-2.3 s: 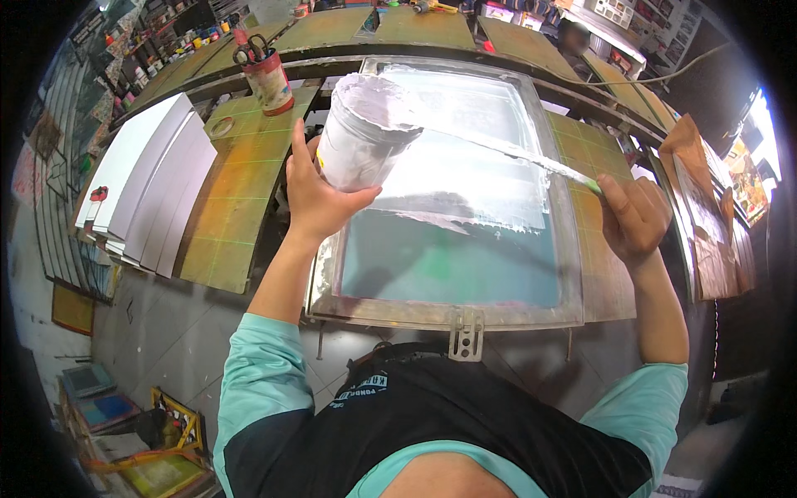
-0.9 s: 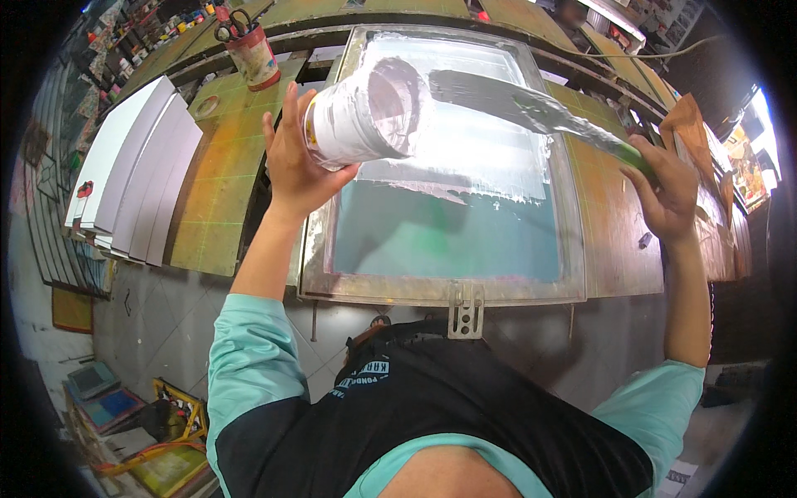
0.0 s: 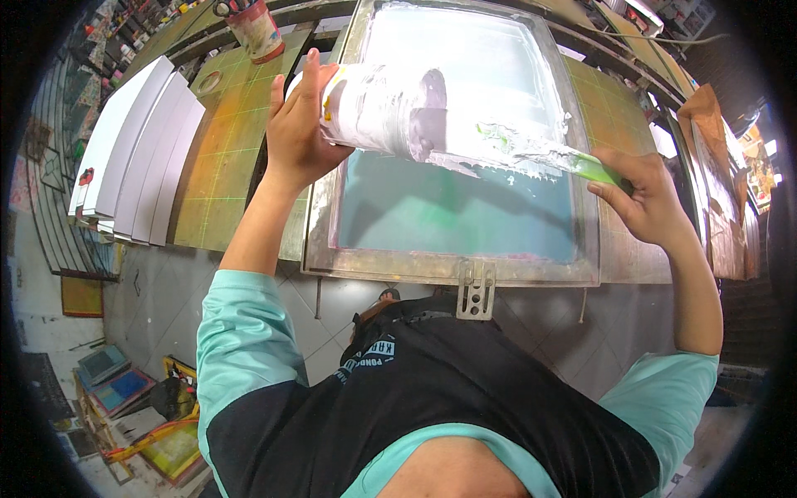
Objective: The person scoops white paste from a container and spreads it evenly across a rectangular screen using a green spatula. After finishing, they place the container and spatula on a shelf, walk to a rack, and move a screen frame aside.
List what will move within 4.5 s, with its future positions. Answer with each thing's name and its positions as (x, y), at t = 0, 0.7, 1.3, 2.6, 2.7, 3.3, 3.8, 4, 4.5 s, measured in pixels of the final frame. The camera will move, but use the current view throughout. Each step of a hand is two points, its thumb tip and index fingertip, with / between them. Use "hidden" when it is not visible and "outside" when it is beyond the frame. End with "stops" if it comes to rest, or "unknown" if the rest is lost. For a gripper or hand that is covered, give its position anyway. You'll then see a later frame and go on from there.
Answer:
white plastic paste container: (374, 112) (391, 105) (389, 107) (327, 89) (324, 94) (281, 129) (273, 138) stops
green-handled spatula: (536, 153) (543, 121) (488, 106) (575, 136) (575, 144) (585, 162) (578, 171) (591, 152) (606, 178)
left hand: (364, 129)/(313, 52) (365, 135)/(319, 46) (362, 149)/(308, 49) (345, 144)/(276, 71) (341, 147)/(274, 76) (302, 174)/(257, 126) (296, 181)/(254, 134) stops
right hand: (599, 189)/(596, 159) (609, 161)/(599, 134) (585, 134)/(552, 96) (620, 165)/(615, 166) (622, 170)/(617, 172) (625, 187)/(622, 183) (607, 197)/(611, 184) (624, 187)/(624, 181) (653, 194)/(651, 191)

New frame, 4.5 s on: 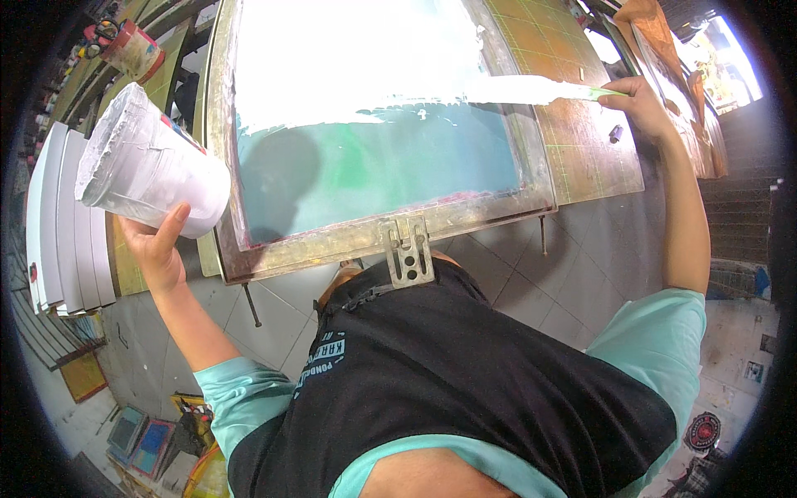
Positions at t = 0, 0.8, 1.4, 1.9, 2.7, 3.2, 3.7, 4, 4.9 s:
white plastic paste container: (152, 166) (152, 177) (147, 192) (141, 204) (132, 201) (131, 196) (144, 187) (150, 178) (135, 204)
green-handled spatula: (542, 90) (532, 88) (494, 79) (456, 81) (384, 84) (342, 92) (477, 69) (477, 69) (354, 53)
left hand: (182, 203)/(136, 170) (182, 212)/(139, 181) (179, 227)/(136, 199) (174, 235)/(131, 208) (164, 231)/(126, 203) (162, 226)/(124, 198) (174, 220)/(134, 190) (179, 212)/(140, 183) (168, 233)/(129, 212)
right hand: (602, 100)/(598, 96) (585, 96)/(585, 91) (555, 80)/(554, 75) (516, 75)/(514, 69) (444, 66)/(455, 61) (396, 69)/(407, 68) (536, 79)/(534, 72) (527, 78)/(529, 73) (412, 31)/(423, 32)

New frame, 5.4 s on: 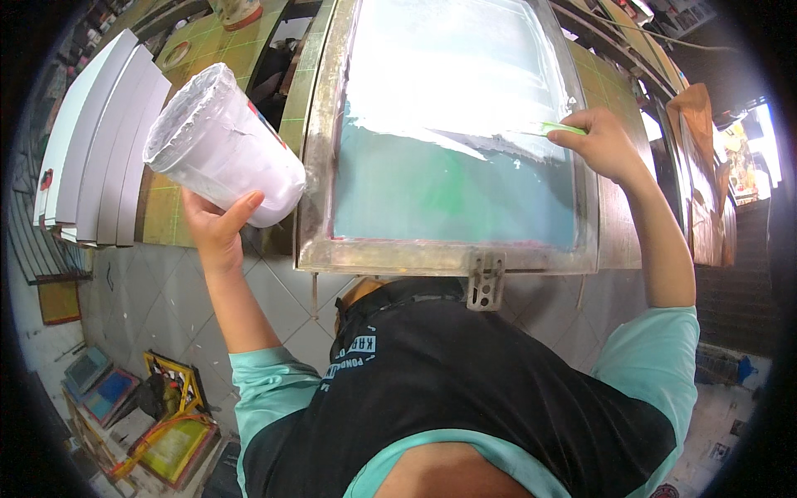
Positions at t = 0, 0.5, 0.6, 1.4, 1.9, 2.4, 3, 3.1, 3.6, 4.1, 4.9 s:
white plastic paste container: (224, 147) (232, 136) (232, 134) (237, 119) (235, 125) (246, 121) (250, 118) (250, 119) (240, 105) (349, 52) (391, 39)
green-handled spatula: (504, 124) (438, 103) (431, 100) (447, 110) (415, 125) (387, 105) (386, 102) (386, 96) (440, 78) (560, 76) (571, 127)
left hand: (259, 192)/(210, 149) (264, 185)/(221, 136) (262, 183)/(221, 134) (255, 169)/(229, 119) (251, 176)/(227, 123) (263, 172)/(242, 121) (262, 168)/(242, 116) (263, 170)/(240, 116) (268, 157)/(222, 95) (344, 119)/(264, 37) (378, 95)/outside
right hand: (556, 136)/(563, 133) (496, 113)/(518, 121) (490, 109)/(513, 119) (487, 143)/(509, 156) (470, 146)/(497, 157) (430, 114)/(464, 128) (427, 122)/(447, 126) (419, 115)/(445, 121) (465, 113)/(471, 119) (626, 160)/(635, 142) (661, 184)/(660, 171)

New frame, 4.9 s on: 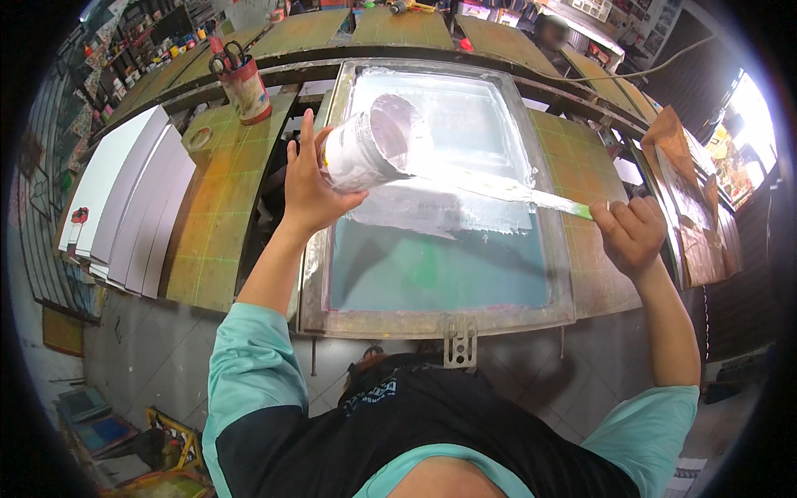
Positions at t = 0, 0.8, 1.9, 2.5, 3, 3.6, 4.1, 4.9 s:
white plastic paste container: (369, 144) (369, 143) (374, 171) (392, 165) (390, 167) (371, 159) (318, 152) (308, 150)
green-handled spatula: (513, 193) (537, 146) (509, 214) (474, 173) (474, 162) (509, 157) (573, 205) (549, 235)
left hand: (363, 190)/(310, 112) (355, 183)/(310, 107) (356, 195)/(335, 116) (366, 199)/(336, 113) (363, 206)/(330, 115) (352, 196)/(313, 114) (337, 199)/(272, 138) (323, 196)/(274, 134)
right hand: (604, 218)/(597, 207) (618, 195)/(619, 176) (571, 235)/(562, 226) (563, 193)/(541, 172) (565, 187)/(547, 164) (571, 186)/(557, 188) (598, 249)/(595, 249) (560, 270)/(563, 278)

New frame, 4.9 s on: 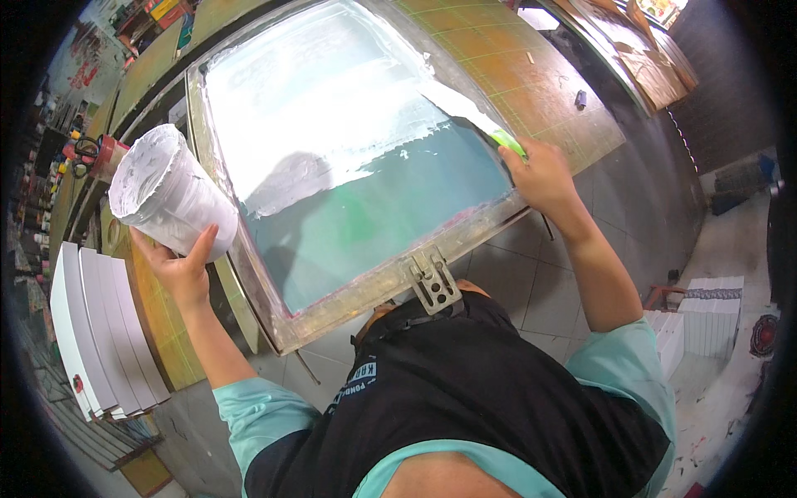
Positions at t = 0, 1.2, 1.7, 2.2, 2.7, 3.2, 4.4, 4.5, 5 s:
white plastic paste container: (172, 193) (169, 210) (169, 223) (171, 237) (171, 260) (172, 204) (248, 157) (244, 150) (226, 155)
green-handled spatula: (473, 116) (422, 59) (391, 27) (373, 14) (357, 3) outside (380, 87) (380, 80) (426, 81)
left hand: (210, 225)/(138, 203) (208, 239)/(136, 223) (211, 252)/(135, 239) (213, 265)/(139, 255) (215, 285)/(139, 278) (219, 243)/(128, 228) (240, 187)/(180, 137) (241, 181)/(174, 130) (226, 189)/(159, 146)
right hand: (505, 149)/(514, 154) (457, 82)/(465, 83) (419, 32)/(424, 30) (397, 11)/(401, 7) (375, 5)/(382, 2) (443, 18)/(438, 9) (457, 96)/(430, 82) (469, 95)/(441, 79) (497, 101)/(475, 85)

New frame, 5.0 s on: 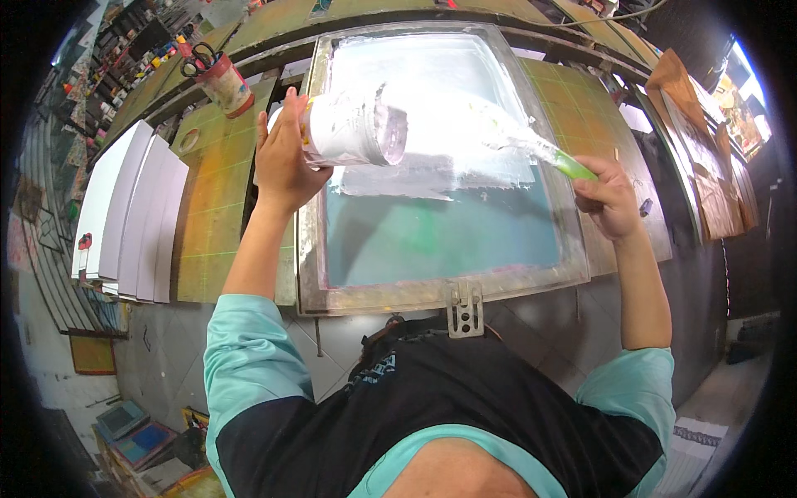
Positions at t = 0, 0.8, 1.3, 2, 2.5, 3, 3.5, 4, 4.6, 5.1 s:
white plastic paste container: (345, 127) (265, 139) (262, 155) (261, 172) (259, 172) (259, 182) (252, 196) (249, 197) (237, 206) (221, 229)
green-handled spatula: (529, 143) (571, 142) (575, 132) (544, 130) (560, 119) (560, 124) (540, 119) (521, 111) (481, 105) (451, 100)
left hand: (329, 154)/(294, 88) (296, 184)/(243, 138) (291, 199)/(240, 156) (292, 213)/(240, 174) (292, 213)/(238, 174) (291, 222)/(237, 185) (287, 234)/(231, 201) (287, 235)/(231, 205) (278, 240)/(224, 211) (263, 259)/(209, 233)
right hand: (578, 182)/(565, 162) (617, 158)/(617, 159) (618, 140)/(614, 133) (583, 131)/(579, 123) (606, 124)/(602, 119) (607, 123)/(604, 119) (587, 112)/(583, 110) (565, 103)/(561, 99) (520, 87)/(521, 87) (485, 76)/(493, 74)

